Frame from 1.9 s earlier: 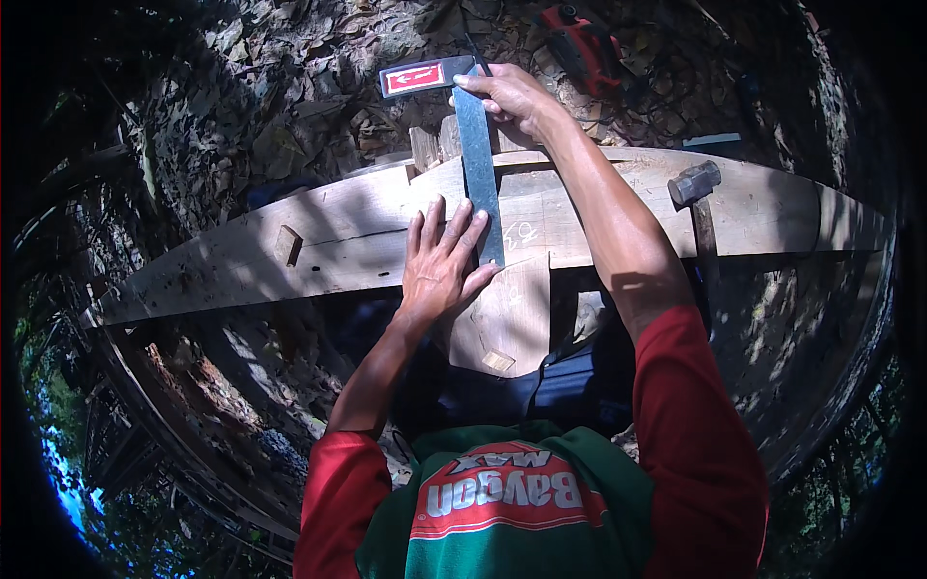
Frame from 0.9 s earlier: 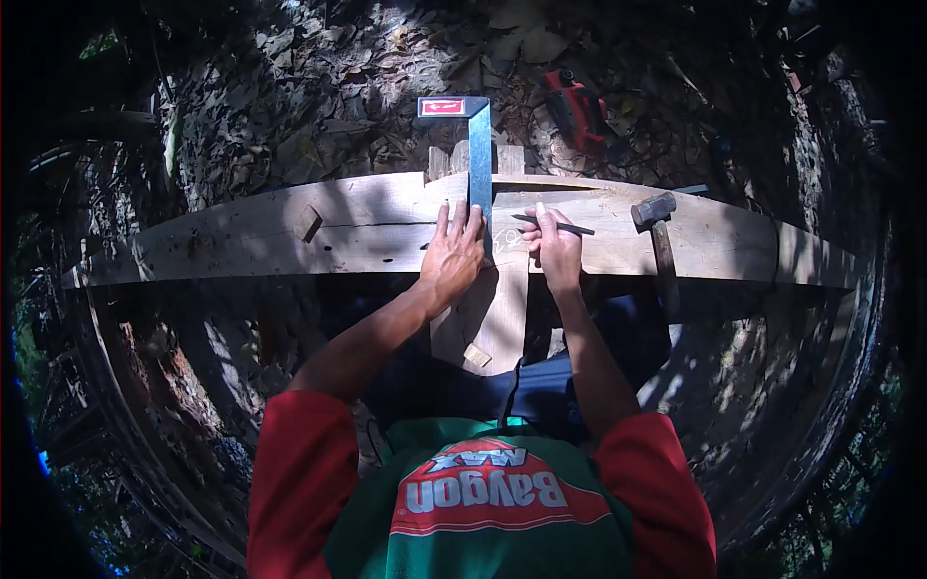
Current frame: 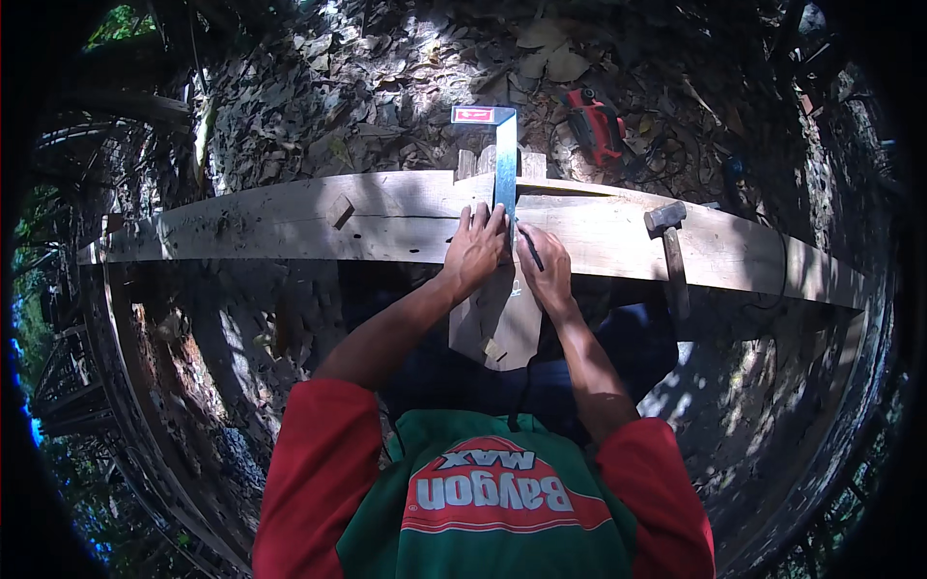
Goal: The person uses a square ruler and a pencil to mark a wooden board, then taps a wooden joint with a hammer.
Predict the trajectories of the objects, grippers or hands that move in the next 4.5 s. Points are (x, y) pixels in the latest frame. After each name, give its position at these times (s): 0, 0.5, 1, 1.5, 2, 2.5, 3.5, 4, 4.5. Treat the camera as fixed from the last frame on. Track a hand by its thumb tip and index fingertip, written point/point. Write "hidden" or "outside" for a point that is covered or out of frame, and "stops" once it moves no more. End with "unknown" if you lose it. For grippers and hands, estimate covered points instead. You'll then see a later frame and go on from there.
steel try square with red-labelled handle: (505, 166) (507, 162) (507, 164) (506, 164) (503, 168) (510, 167) (557, 378) (528, 389) (508, 370)
black pencil: (530, 248) (535, 237) (561, 147) (548, 208) (543, 167) (547, 128) (585, 376) (551, 373) (567, 345)
left hand: (498, 247)/(501, 219) (503, 249)/(505, 216) (504, 257)/(504, 222) (505, 258)/(506, 220) (502, 259)/(503, 222) (522, 251)/(524, 214) (526, 408)/(523, 408) (477, 401)/(470, 400) (450, 293)/(451, 310)
right hand: (520, 242)/(520, 228) (519, 241)/(528, 245) (544, 143)/(541, 158) (538, 191)/(534, 216) (534, 151)/(533, 165) (540, 133)/(543, 142) (562, 376)/(572, 369) (541, 394)/(559, 370) (527, 401)/(556, 389)

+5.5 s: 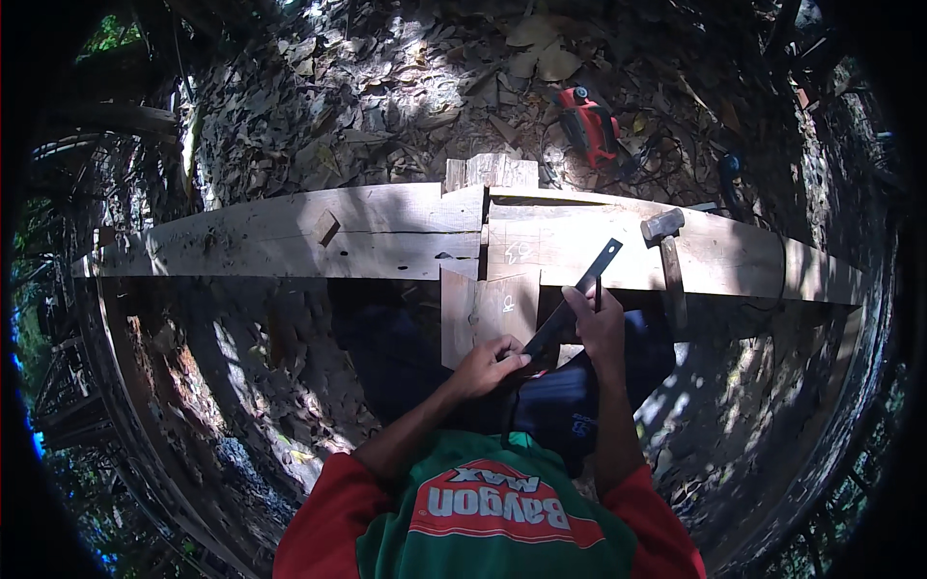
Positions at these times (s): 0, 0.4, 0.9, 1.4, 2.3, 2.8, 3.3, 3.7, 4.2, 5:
steel try square with red-labelled handle: (562, 314) (541, 299) (500, 296) stops
black pencil: (598, 294) (586, 250) (527, 230) (525, 226) (528, 226) (526, 226) (524, 225) (548, 217) (566, 221) (552, 227)
left hand: (528, 355)/(523, 359) (535, 362)/(513, 322) (507, 356)/(482, 311) (509, 354)/(488, 308) stops
right hand: (569, 290)/(579, 312) (560, 254)/(550, 250) (512, 237)/(517, 252) (509, 230)/(525, 247) (511, 230)/(524, 248) (511, 229)/(522, 249) (511, 230)/(520, 242) (536, 216)/(536, 234) (572, 197)/(549, 214) (520, 230)/(516, 225)

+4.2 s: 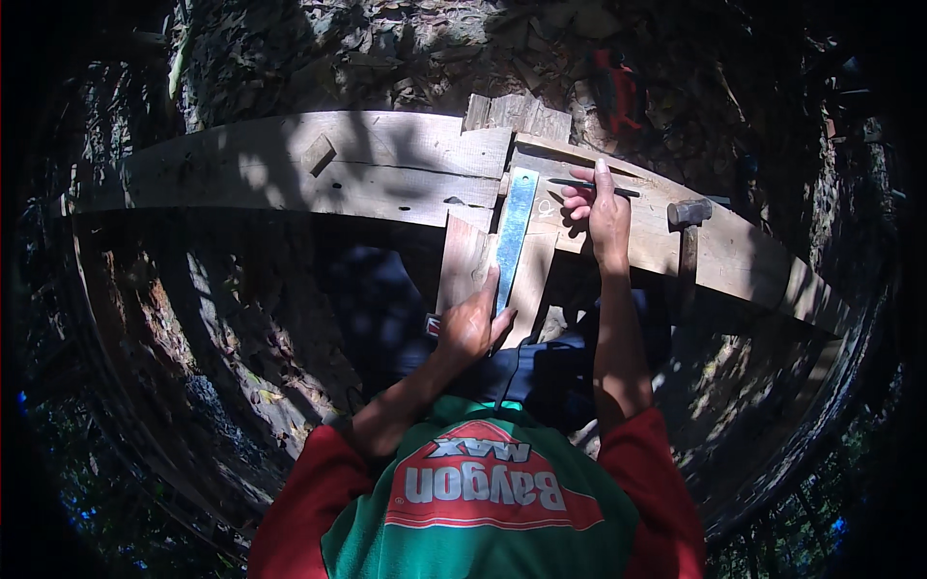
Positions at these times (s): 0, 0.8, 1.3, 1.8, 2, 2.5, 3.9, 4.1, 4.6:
black pencil: (592, 187) (577, 191) (574, 175) (564, 162) (563, 162) (557, 159) (557, 186) (554, 193) (524, 277)
right hand: (606, 164)/(573, 175) (542, 187)/(538, 181) (543, 171)/(540, 165) (536, 166)/(535, 164) (535, 165)/(532, 164) (534, 167)/(531, 166) (535, 196)/(528, 182) (535, 204)/(528, 190) (510, 259)/(505, 245)

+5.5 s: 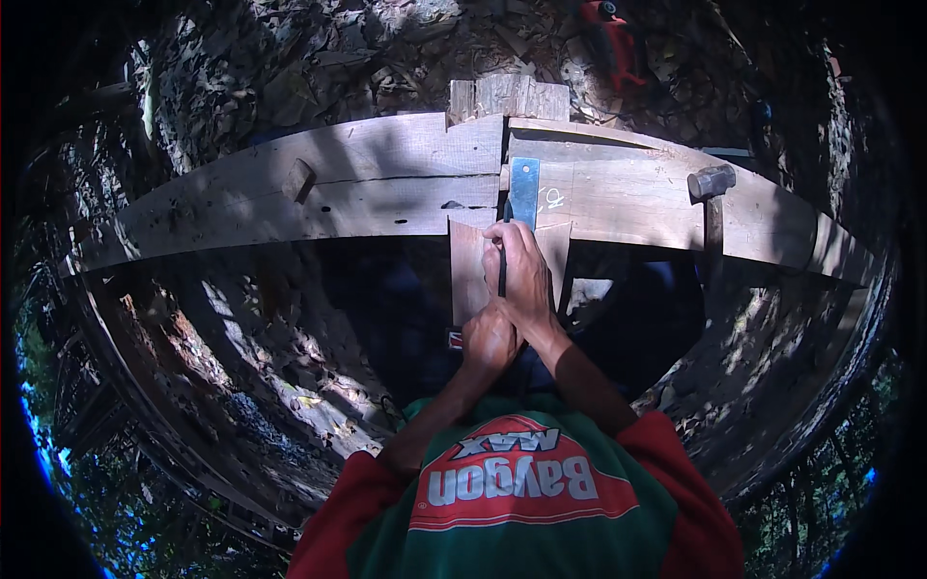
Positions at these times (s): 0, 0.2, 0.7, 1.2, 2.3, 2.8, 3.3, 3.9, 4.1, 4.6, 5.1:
steel try square with red-labelled handle: (523, 213) (523, 212) (523, 212) (524, 211) (524, 210) (526, 210) (526, 211) (526, 212) (523, 215) (556, 294) (514, 298)
black pencil: (503, 263) (502, 263) (500, 261) (499, 258) (500, 258) (499, 257) (499, 257) (500, 256) (516, 272) (621, 284) (553, 270)
left hand: (521, 326)/(513, 310) (523, 326)/(515, 306) (521, 326)/(512, 308) (522, 326)/(512, 309) (521, 325)/(511, 305) (519, 323)/(508, 308) (518, 324)/(507, 308) (519, 321)/(506, 308) (522, 317)/(508, 300) (543, 356)/(525, 306) (514, 363)/(488, 327)
right hand: (491, 249)/(492, 234) (491, 249)/(493, 233) (490, 245)/(495, 228) (491, 245)/(494, 227) (490, 241)/(493, 225) (492, 242)/(496, 223) (491, 239)/(494, 223) (493, 239)/(493, 223) (502, 256)/(500, 237) (597, 275)/(594, 284) (528, 277)/(528, 287)

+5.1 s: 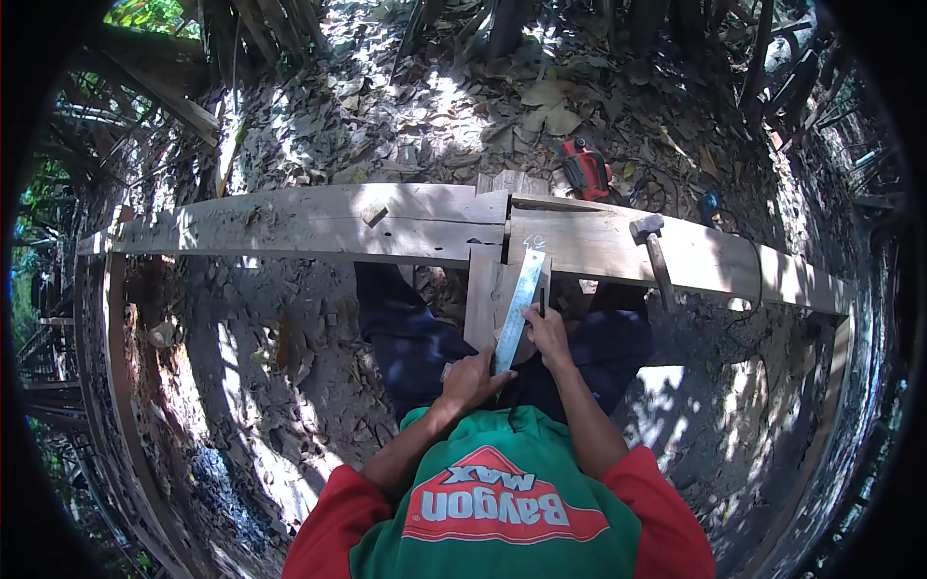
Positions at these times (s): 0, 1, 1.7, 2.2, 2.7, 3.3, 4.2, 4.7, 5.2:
steel try square with red-labelled handle: (514, 321) (518, 325) (453, 294) (474, 305) (511, 328) (497, 290) (504, 284) stops
black pencil: (543, 301) (542, 306) (508, 341) (584, 322) (614, 295) (592, 298) (593, 292) (602, 290) (560, 277)
small wooden block: hidden hidden (507, 346) (572, 321) hidden hidden hidden hidden hidden
left hand: (514, 376)/(492, 349) (522, 373)/(501, 330) (475, 344)/(440, 311) (475, 355)/(457, 325) (457, 309)/(499, 331) (453, 287)/(456, 291) (457, 281)/(455, 279) stops
right hand: (524, 306)/(525, 317) (529, 309)/(529, 320) (504, 356)/(516, 337) (568, 324)/(575, 321) (603, 287)/(595, 303) (578, 291)/(575, 301) (578, 285)/(574, 289) (609, 276)/(587, 286) (546, 272)/(544, 273)

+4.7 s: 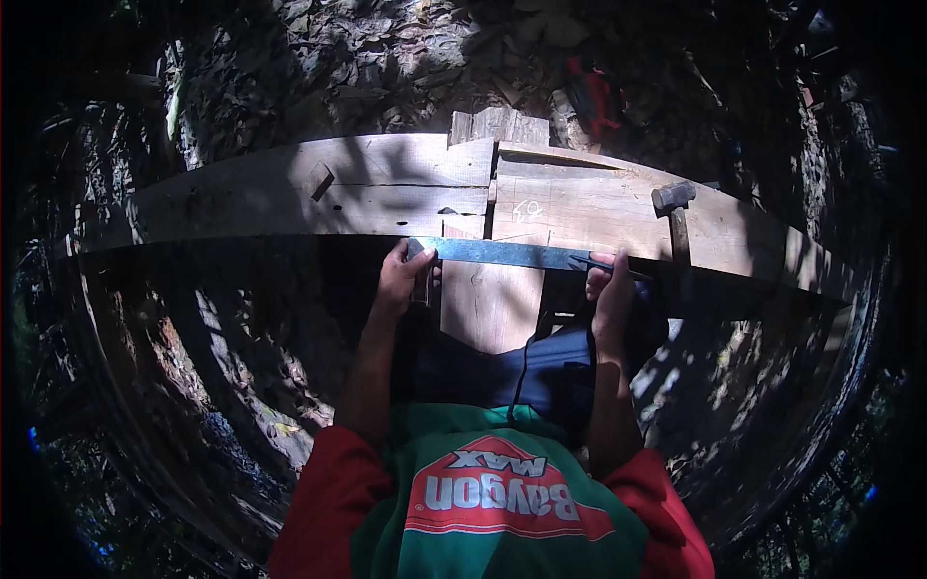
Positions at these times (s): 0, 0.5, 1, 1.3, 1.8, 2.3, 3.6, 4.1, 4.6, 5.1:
steel try square with red-labelled handle: (485, 252) (481, 249) (481, 251) (480, 250) (480, 250) (481, 249) (478, 250) (477, 249) (482, 248) (519, 292)
black pencil: (608, 268) (558, 252) (556, 240) (554, 239) (557, 238) (564, 237) (504, 223) (497, 226) (531, 234) (586, 276)
left hand: (430, 251)/(428, 246) (433, 249)/(431, 245) (433, 247)/(432, 244) (433, 248)/(431, 245) (434, 248)/(430, 247) (435, 250)/(431, 249) (435, 249)/(431, 248) (436, 249)/(432, 248) (437, 246)/(434, 246) (478, 310)/(483, 312)
right hand: (619, 254)/(590, 258) (541, 245)/(539, 243) (536, 238)/(534, 238) (535, 237)/(532, 238) (536, 237)/(534, 237) (541, 236)/(540, 238) (487, 230)/(485, 227) (480, 232)/(477, 229) (516, 235)/(509, 237) (570, 272)/(559, 284)

